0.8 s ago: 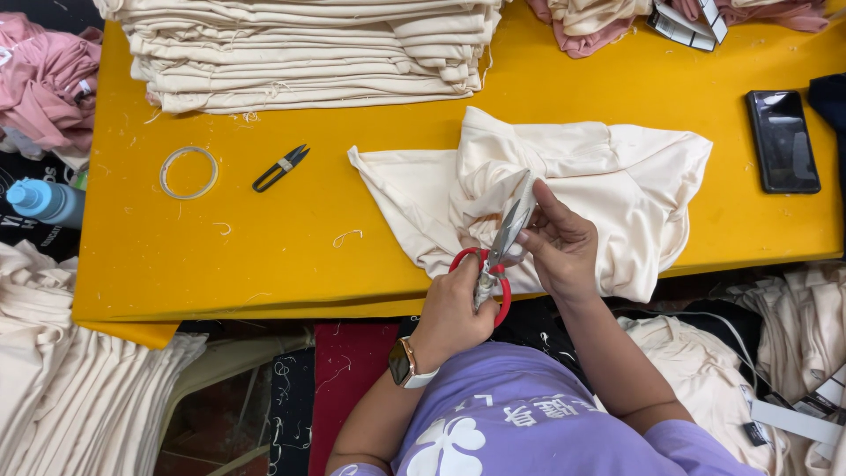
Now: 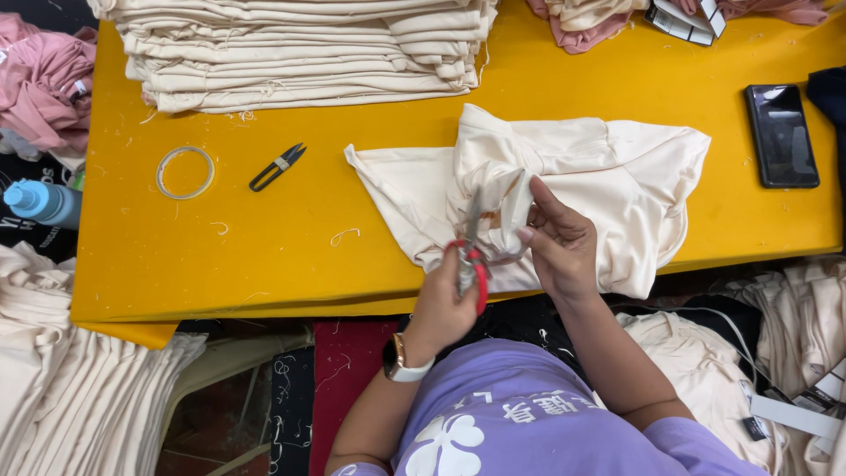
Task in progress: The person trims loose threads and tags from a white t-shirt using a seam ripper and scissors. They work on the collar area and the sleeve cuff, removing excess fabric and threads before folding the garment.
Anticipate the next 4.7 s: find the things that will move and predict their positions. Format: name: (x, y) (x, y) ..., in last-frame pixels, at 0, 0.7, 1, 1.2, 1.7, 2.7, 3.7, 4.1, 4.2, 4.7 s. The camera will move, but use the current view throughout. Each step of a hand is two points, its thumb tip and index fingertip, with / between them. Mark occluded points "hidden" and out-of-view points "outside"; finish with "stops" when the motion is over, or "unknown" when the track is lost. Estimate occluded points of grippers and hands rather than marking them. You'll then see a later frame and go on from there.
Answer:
red-handled scissors: (471, 251) (460, 199) (451, 189) (493, 202) (474, 195) (467, 194) (415, 229) (427, 241) (423, 243) (244, 211)
left hand: (480, 281)/(473, 258) (499, 226)/(486, 208) (494, 218)/(482, 200) (491, 225)/(481, 213) (490, 222)/(480, 211) (496, 228)/(480, 212) (387, 260)/(395, 230) (386, 264)/(410, 237) (384, 264)/(402, 242) (302, 222)/(287, 215)
right hand: (518, 233)/(536, 182) (505, 238)/(520, 186) (502, 239)/(518, 187) (503, 235)/(520, 184) (503, 241)/(519, 191) (500, 245)/(517, 196) (503, 236)/(519, 184) (495, 241)/(511, 187) (496, 240)/(512, 187) (545, 186)/(535, 180)

